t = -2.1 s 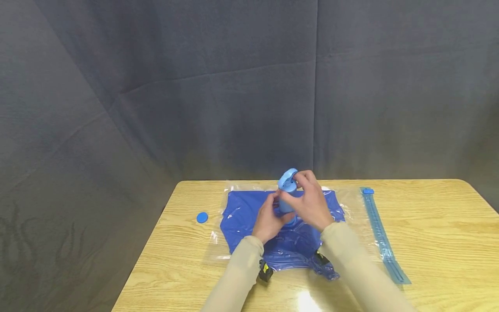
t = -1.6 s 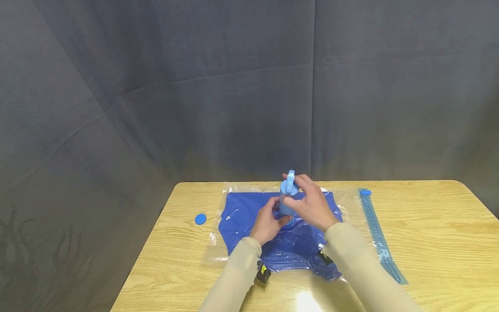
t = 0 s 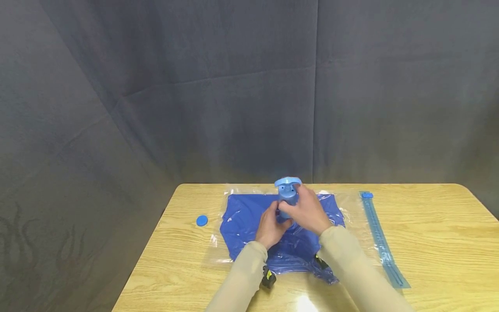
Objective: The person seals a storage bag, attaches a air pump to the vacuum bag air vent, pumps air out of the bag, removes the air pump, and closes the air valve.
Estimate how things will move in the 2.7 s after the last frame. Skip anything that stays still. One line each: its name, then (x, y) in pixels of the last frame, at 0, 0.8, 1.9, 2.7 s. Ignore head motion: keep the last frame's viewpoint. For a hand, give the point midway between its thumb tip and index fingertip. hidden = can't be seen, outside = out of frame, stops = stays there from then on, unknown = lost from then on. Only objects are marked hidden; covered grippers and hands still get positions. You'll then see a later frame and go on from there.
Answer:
left hand: (287, 209) (282, 210) (284, 212) (277, 221)

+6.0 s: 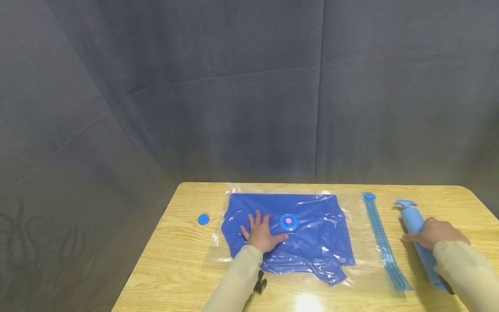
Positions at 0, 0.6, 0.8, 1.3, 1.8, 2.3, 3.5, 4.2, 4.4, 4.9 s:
right hand: (408, 229) (408, 229) (408, 224) (382, 204) (326, 223) (315, 229) stops

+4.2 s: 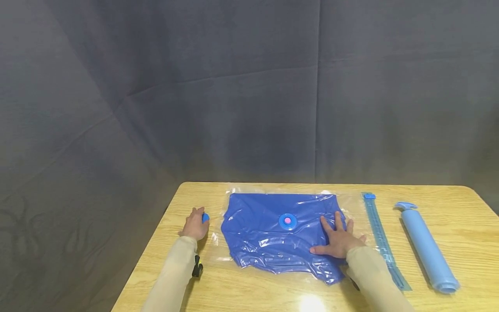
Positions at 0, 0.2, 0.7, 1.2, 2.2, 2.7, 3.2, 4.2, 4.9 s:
round blue valve cap: (204, 218) (205, 218) (204, 219) (204, 219) (223, 216) (238, 215) (251, 216) (276, 217) (284, 220)
left hand: (209, 211) (211, 212) (210, 214) (208, 214) (226, 214) (241, 212) (253, 214) (277, 214) (284, 215)

